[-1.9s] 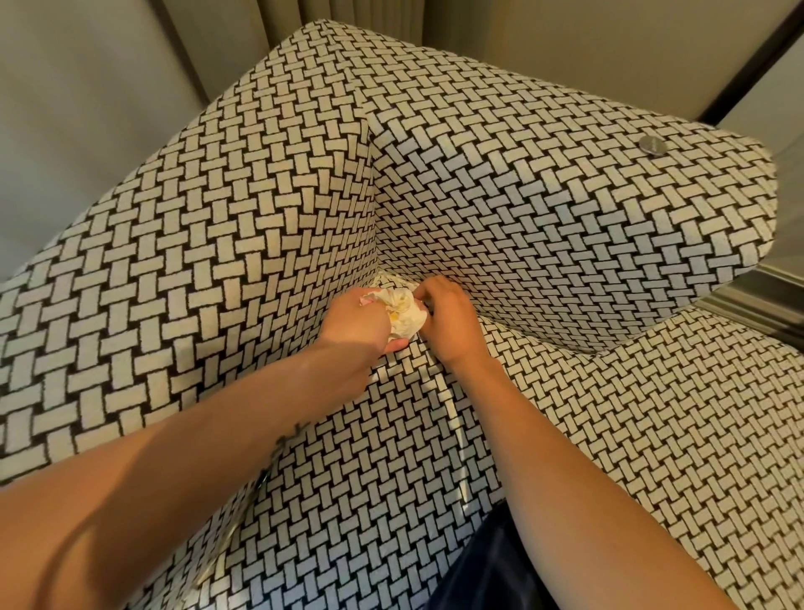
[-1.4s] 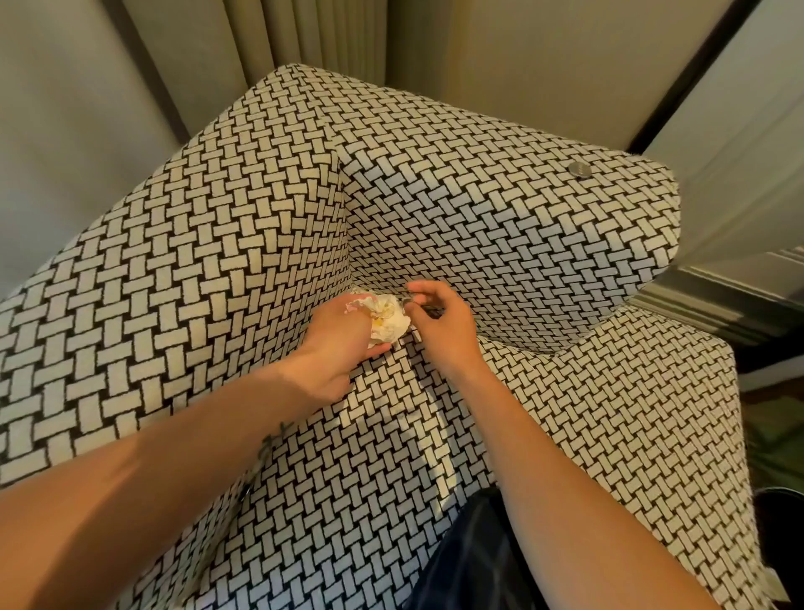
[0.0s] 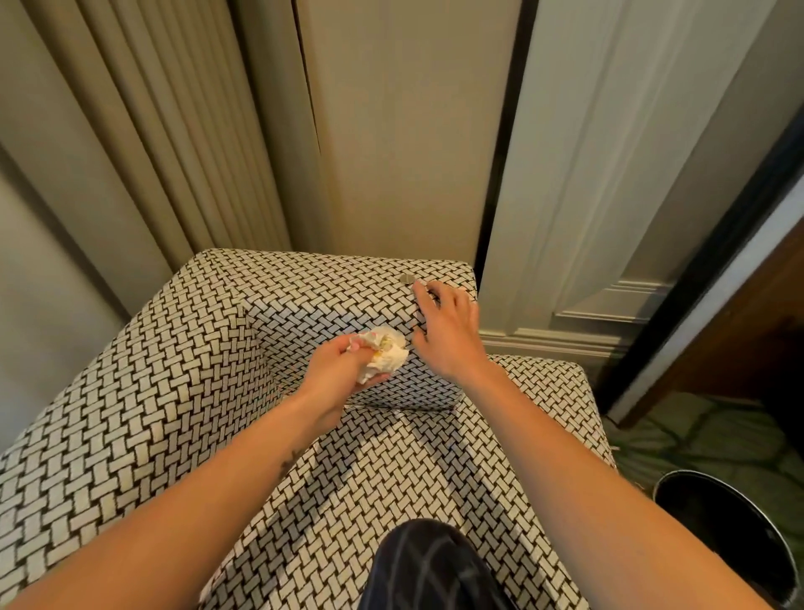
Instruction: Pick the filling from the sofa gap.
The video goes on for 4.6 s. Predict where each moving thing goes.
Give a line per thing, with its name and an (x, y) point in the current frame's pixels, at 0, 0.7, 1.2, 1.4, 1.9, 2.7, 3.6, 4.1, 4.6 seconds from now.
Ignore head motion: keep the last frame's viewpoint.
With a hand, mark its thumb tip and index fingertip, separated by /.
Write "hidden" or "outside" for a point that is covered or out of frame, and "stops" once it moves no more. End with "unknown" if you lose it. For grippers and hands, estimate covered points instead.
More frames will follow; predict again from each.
crumpled white tissue wad with yellow and pink spots: (383, 351) (318, 428) (294, 425) (291, 424) (287, 429) (289, 431) (301, 448) (298, 437) (284, 433)
left hand: (374, 359)/(381, 349) (307, 448)/(312, 434) (274, 441)/(284, 417) (270, 441)/(278, 418) (267, 446)/(279, 423) (269, 447)/(277, 423) (279, 418)/(308, 417) (292, 425)/(299, 415) (269, 428)/(277, 423)
right hand: (418, 329)/(417, 280) (347, 412)/(346, 389) (318, 423)/(325, 418) (306, 417)/(322, 421) (302, 407)/(312, 409) (304, 395)/(304, 413) (291, 418)/(291, 421) (280, 443)/(267, 394) (283, 410)/(290, 391)

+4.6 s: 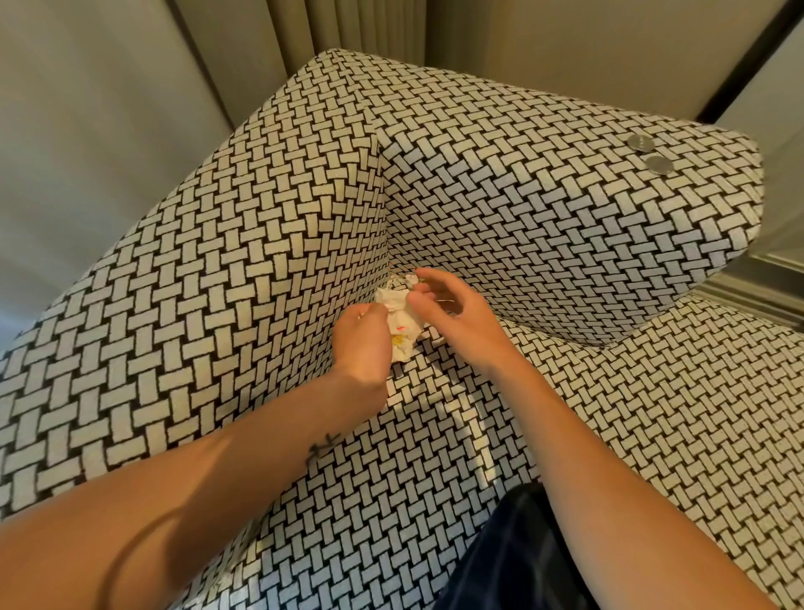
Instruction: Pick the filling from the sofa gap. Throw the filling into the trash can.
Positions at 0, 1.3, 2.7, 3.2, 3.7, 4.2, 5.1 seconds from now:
crumpled white tissue wad with yellow and pink spots: (400, 322) (413, 344) (439, 352) (675, 416) outside outside outside
left hand: (384, 312)/(391, 308) (388, 325)/(392, 315) (439, 328)/(470, 345) (755, 496)/(791, 465) outside outside outside
right hand: (407, 297)/(414, 273) (393, 277)/(414, 302) (454, 358)/(436, 327) (798, 492)/(789, 439) outside outside outside

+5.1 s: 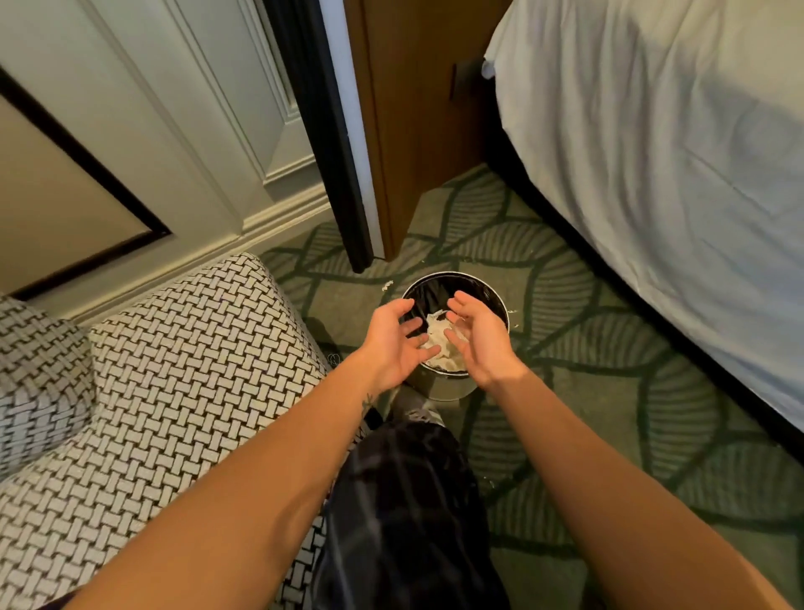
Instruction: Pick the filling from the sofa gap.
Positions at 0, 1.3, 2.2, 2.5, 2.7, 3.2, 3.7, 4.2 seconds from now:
left hand: (415, 307)/(417, 307) outside outside outside outside outside outside outside
right hand: (456, 307)/(452, 296) outside outside outside outside outside outside outside

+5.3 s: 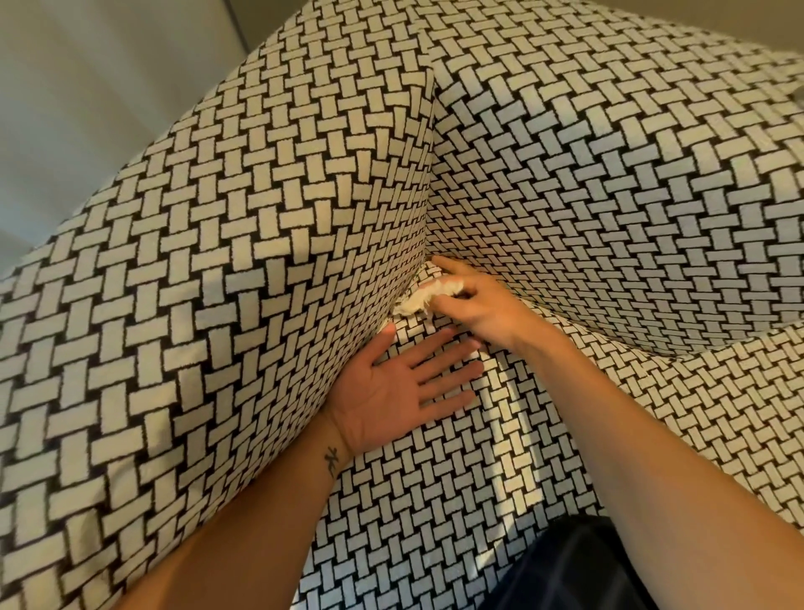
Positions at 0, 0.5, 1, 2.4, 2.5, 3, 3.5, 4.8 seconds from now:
bunch of white tissue scraps: (428, 296) (428, 370) (436, 374) (436, 377) (436, 376) (436, 376) (432, 373) (432, 372)
left hand: (402, 330)/(457, 348) (419, 345)/(457, 345) (417, 337)/(461, 347) (415, 337)/(464, 347) (415, 337)/(464, 347) (411, 333)/(462, 347) (404, 327)/(462, 346) (413, 341)/(451, 343)
right hand: (425, 302)/(416, 300) (423, 354)/(413, 322) (395, 303)/(403, 279) (387, 309)/(400, 304) (386, 308)/(400, 307) (393, 307)/(395, 308) (433, 350)/(420, 345) (449, 311)/(426, 310)

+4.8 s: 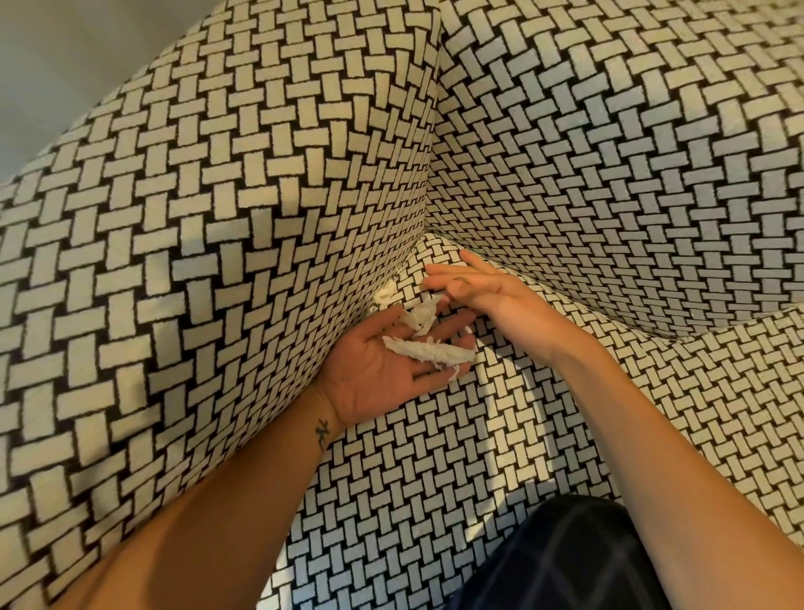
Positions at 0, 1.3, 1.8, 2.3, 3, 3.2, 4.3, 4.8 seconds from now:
bunch of white tissue scraps: (427, 346) (389, 387) (400, 375) (397, 373) stops
small shiny silver coin: hidden hidden hidden hidden hidden (380, 314) (400, 325) (441, 300)
left hand: (409, 314)/(448, 318) (379, 352)/(429, 354) (386, 342)/(434, 356) (395, 342)/(434, 353) (393, 353)/(425, 347) (386, 350)/(429, 351) (400, 360)/(426, 343) (401, 366)/(425, 338)
right hand: (448, 283)/(424, 282) (389, 303)/(411, 252) (375, 304)/(399, 272) (377, 300)/(382, 290) (395, 305)/(384, 305) (407, 303)/(395, 297) (389, 364)/(398, 316) (466, 318)/(443, 298)

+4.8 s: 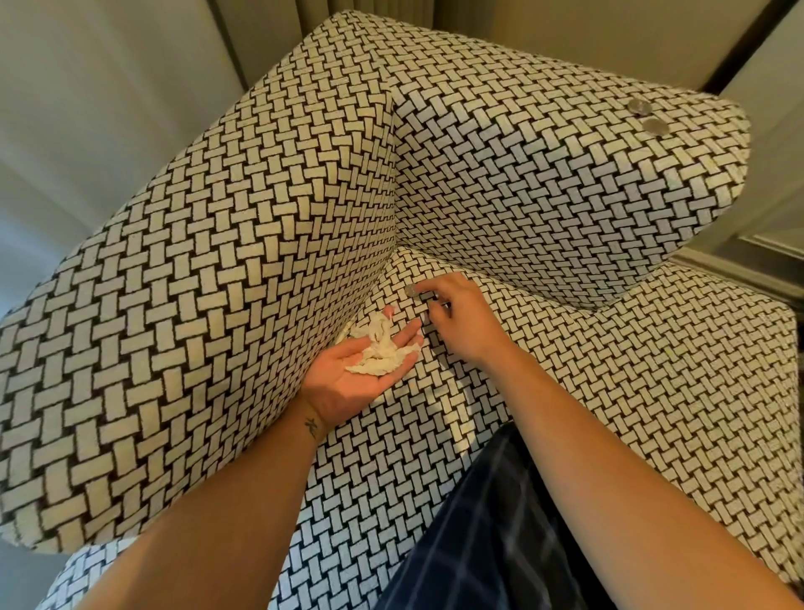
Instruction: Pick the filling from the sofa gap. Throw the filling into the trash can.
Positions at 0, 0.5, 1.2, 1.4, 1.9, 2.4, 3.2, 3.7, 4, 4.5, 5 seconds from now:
bunch of white tissue scraps: (379, 351) (381, 353) (425, 351) (480, 323) (611, 186) (612, 180) (622, 198) (758, 299) outside outside outside
small shiny silver coin: (412, 291) (437, 292) (477, 295) (507, 290) (686, 127) (677, 122) (664, 116) (664, 116) (664, 116) (664, 116) hidden
left hand: (385, 341)/(403, 323) (376, 338)/(389, 320) (420, 336)/(445, 337) (477, 303)/(501, 313) (612, 159)/(643, 169) (612, 157)/(637, 155) (628, 176)/(657, 175) (773, 278)/(803, 276) outside outside outside
right hand: (433, 302)/(414, 289) (418, 304)/(414, 298) (464, 310)/(464, 298) (523, 287)/(509, 280) (716, 139)/(696, 108) (673, 154)/(659, 123) (675, 192)/(666, 135) outside/(783, 271) outside outside outside

